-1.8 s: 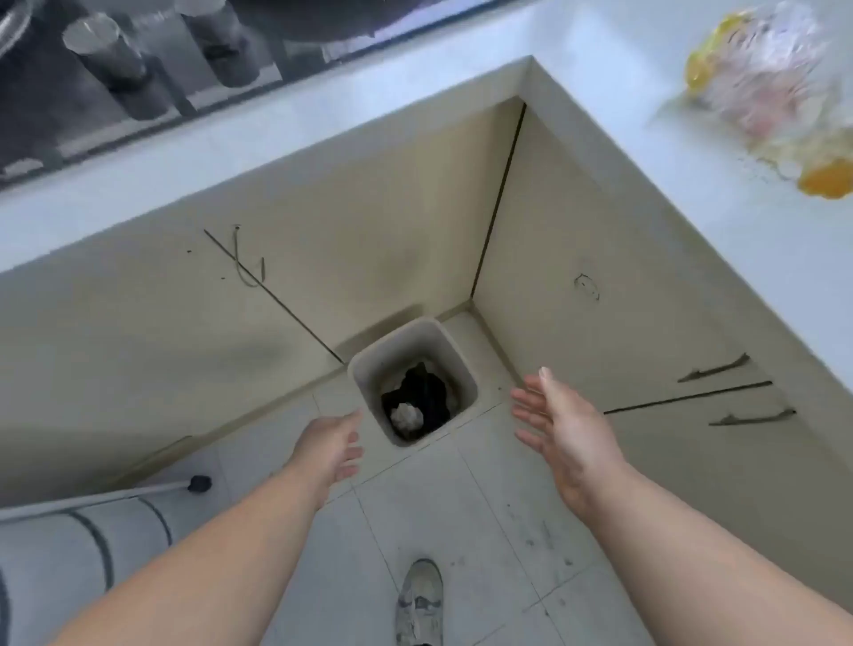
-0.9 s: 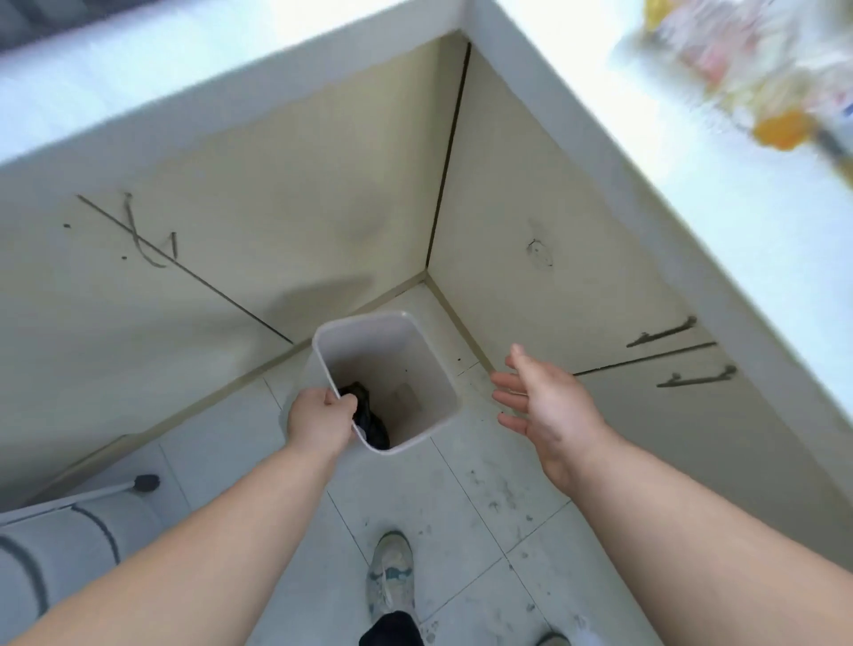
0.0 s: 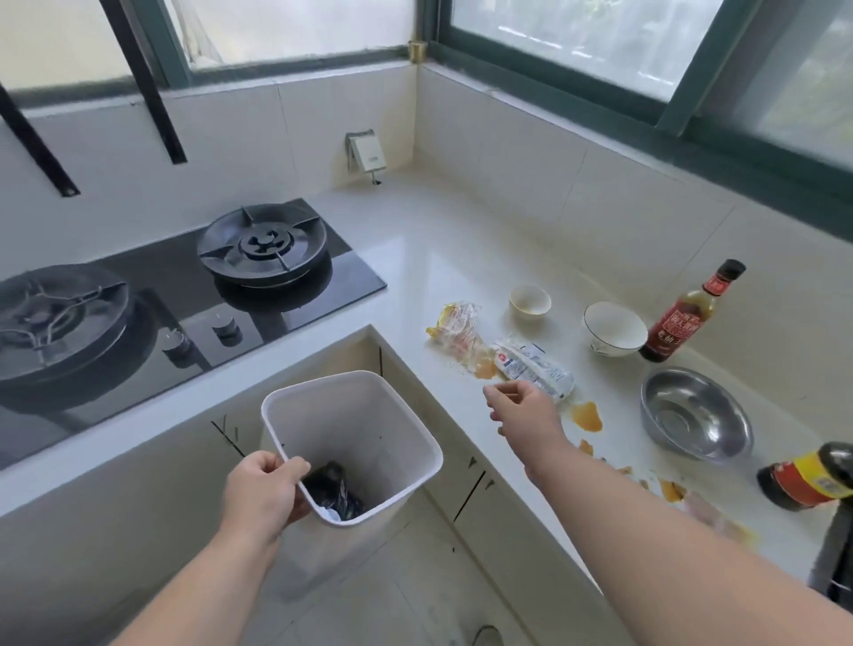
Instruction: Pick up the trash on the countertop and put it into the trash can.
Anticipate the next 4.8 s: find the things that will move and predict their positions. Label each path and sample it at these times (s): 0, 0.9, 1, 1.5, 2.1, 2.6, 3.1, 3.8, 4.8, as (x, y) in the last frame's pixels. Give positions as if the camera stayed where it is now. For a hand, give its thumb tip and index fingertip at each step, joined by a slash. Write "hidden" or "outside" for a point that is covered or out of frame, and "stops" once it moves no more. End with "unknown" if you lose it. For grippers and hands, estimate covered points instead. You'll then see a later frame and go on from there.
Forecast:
white plastic trash can: (350, 453) (361, 440) (362, 440) (375, 433) (405, 440) (384, 460) (450, 533) outside outside
crumpled clear and yellow wrapper: (457, 329) (426, 317) (399, 324) (361, 469) (361, 469) (361, 469) hidden hidden hidden
white printed packet with red logo: (536, 369) (536, 369) (536, 369) (537, 368) (496, 358) (394, 440) hidden hidden hidden
flat pink and yellow clear wrapper: (716, 517) (716, 517) (716, 517) (716, 517) (716, 517) (716, 517) (716, 517) (716, 517) (719, 543)
left hand: (303, 471)/(284, 477) (314, 465)/(302, 475) (318, 465)/(305, 473) (334, 456)/(318, 465) (359, 463)/(344, 467) (342, 475)/(321, 479) (370, 542)/(354, 530) outside (713, 630)/(724, 605)
right hand: (487, 387)/(491, 394) (440, 333)/(441, 332) (421, 342)/(420, 335) (475, 381)/(493, 354) (525, 376)/(534, 375) (416, 458)/(427, 410) (547, 536)/(561, 527) outside outside

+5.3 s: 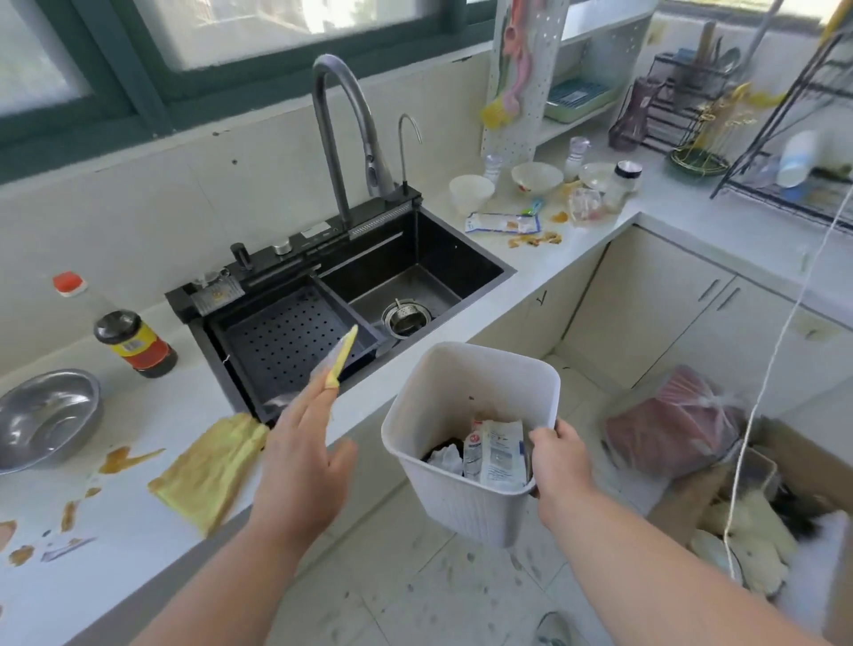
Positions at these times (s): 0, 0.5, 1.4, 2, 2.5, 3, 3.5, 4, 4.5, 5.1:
white plastic trash can: (472, 429) (590, 345) (640, 264) (650, 251) (652, 253) (654, 246) (657, 243) (655, 243) (653, 243) (645, 252)
flat pink and yellow clear wrapper: (333, 360) (551, 324) (649, 198) stops
white packet with blue edges: (503, 224) (503, 224) (503, 224) (505, 216) (521, 218) (654, 224) (649, 230) stops
clear wrapper with pink print and yellow edge: (584, 202) (584, 202) (584, 202) (584, 202) (584, 202) (584, 202) (582, 200) (594, 205) (643, 283) (643, 283)
left hand: (340, 437)/(331, 384) (566, 346)/(572, 336) (527, 218)/(524, 227) (522, 223)/(511, 226) (519, 223)/(515, 231) (642, 220)/(627, 235) (589, 206)/(598, 209) (609, 201)/(610, 196) (609, 208)/(606, 215) (544, 203)/(537, 208)
right hand: (538, 440)/(523, 417) (645, 357)/(630, 344) (685, 273)/(679, 262) (696, 259)/(693, 244) (701, 258)/(697, 243) (697, 244)/(688, 240) (703, 246)/(700, 240) (701, 248)/(699, 241) (697, 244)/(690, 241) (689, 258)/(684, 250)

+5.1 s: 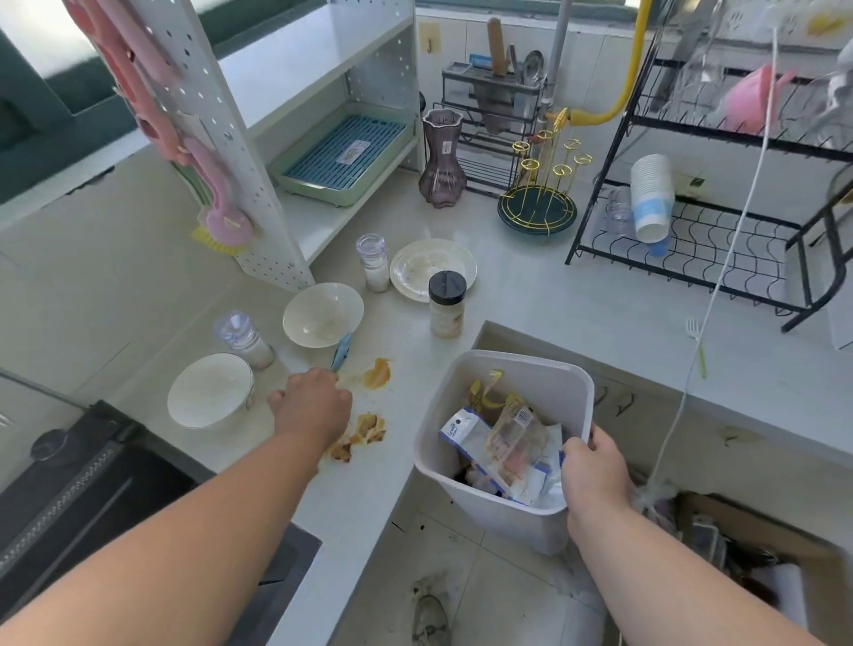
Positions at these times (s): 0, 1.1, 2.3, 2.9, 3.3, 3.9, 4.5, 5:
white plastic trash can: (505, 442) (519, 459) outside hidden hidden hidden outside outside
small green and blue wrapper: (340, 356) outside stops
left hand: (334, 391)/(332, 387) (429, 420)/(419, 413) outside unknown
right hand: (570, 452)/(558, 426) (590, 470)/(577, 436) outside unknown

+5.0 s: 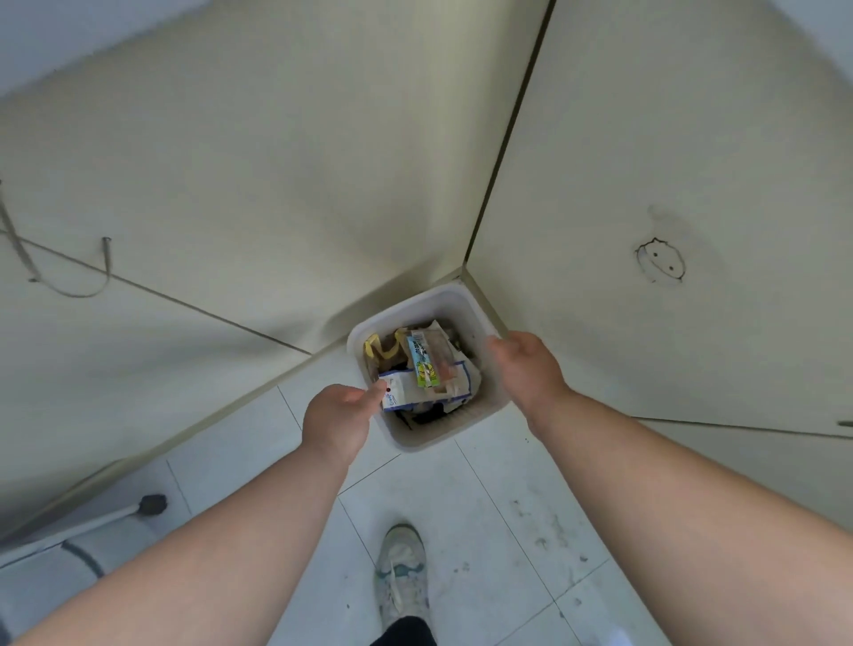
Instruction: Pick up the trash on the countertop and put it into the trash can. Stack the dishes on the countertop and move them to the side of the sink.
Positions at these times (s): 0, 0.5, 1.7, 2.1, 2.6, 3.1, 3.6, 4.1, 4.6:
white plastic trash can: (429, 366) (444, 388) hidden hidden hidden hidden hidden hidden hidden
left hand: (383, 377)/(364, 406) (400, 378)/(405, 388) unknown
right hand: (490, 334)/(501, 348) (591, 352)/(565, 367) unknown

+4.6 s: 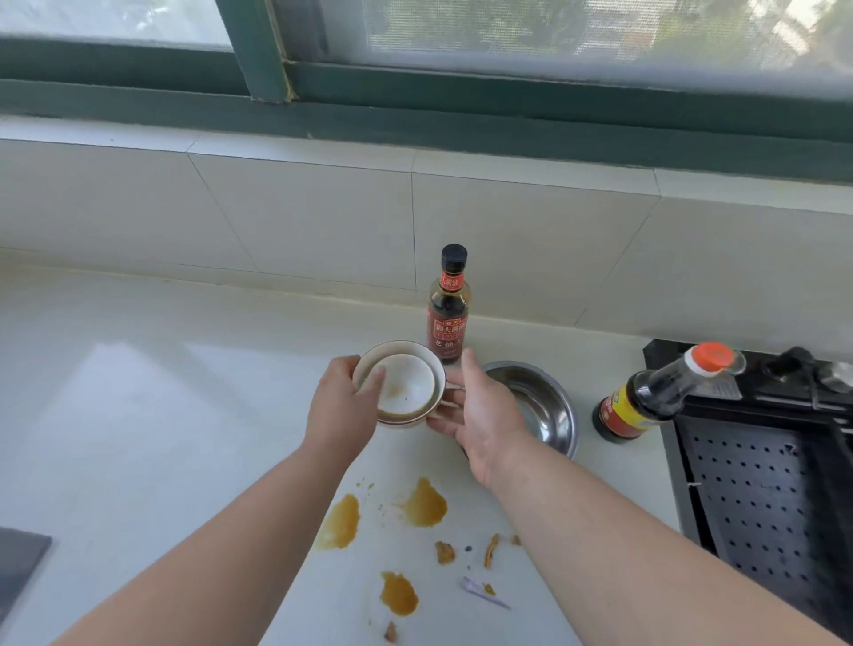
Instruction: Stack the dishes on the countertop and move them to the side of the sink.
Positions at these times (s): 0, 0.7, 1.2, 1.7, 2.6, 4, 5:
small white cup-sized bowl: (403, 384) (516, 419) (521, 425) (527, 440) (809, 511) (744, 457) (744, 457)
white bowl with dark rim: (400, 382) (516, 419) (522, 426) (526, 440) (803, 509) (733, 454) (733, 454)
stainless steel bowl: (528, 409) (528, 409) (517, 426) (522, 442) (790, 506) (713, 449) (713, 449)
left hand: (378, 364)/(361, 360) (470, 399)/(476, 406) (481, 402)/(477, 398) (469, 428)/(469, 438) (804, 498)/(811, 519) outside outside
right hand: (466, 353)/(432, 375) (578, 384)/(551, 412) (592, 389)/(602, 444) (631, 427)/(600, 450) outside outside outside

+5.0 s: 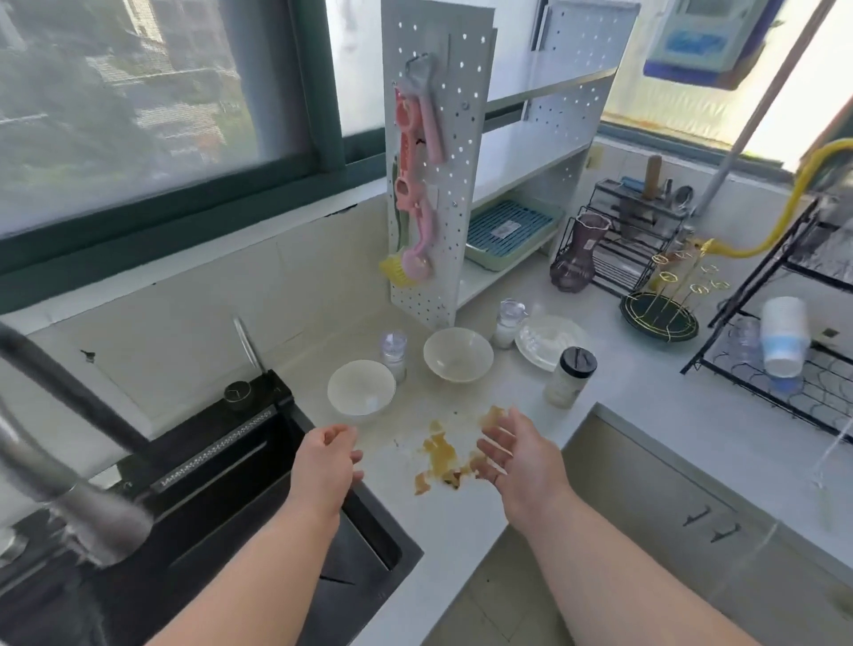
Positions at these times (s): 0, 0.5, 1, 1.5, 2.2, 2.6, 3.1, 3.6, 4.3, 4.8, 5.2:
wide shallow white bowl: (457, 354) (457, 354) (458, 354) (481, 319) (492, 303) (527, 253) (476, 298) (426, 352) (458, 373) (433, 392) (409, 391)
white plate: (552, 342) (552, 342) (552, 342) (553, 342) (581, 325) (556, 287) (481, 320) (428, 377) (457, 386) (429, 403) (405, 418)
deep white bowl: (361, 389) (361, 389) (361, 389) (361, 389) (361, 389) (361, 389) (361, 389) (361, 389) (360, 388) (402, 359) (401, 388)
left hand: (349, 426)/(345, 426) (437, 365)/(434, 371) (440, 372)/(441, 365) (459, 337)/(467, 331) (473, 317)/(468, 318) (500, 267)/(507, 265) (443, 311)/(452, 307) (389, 363)/(393, 361) (340, 412)/(348, 405) (374, 374)/(381, 370) (369, 405)/(373, 395)
right hand: (507, 410)/(492, 419) (526, 305)/(516, 315) (586, 317)/(590, 323) (588, 356)/(590, 359) (617, 332)/(613, 334) (602, 291)/(602, 290) (524, 320)/(521, 325) (468, 375)/(463, 384) (503, 385)/(495, 388) (479, 391)/(474, 397) (456, 397)/(450, 404)

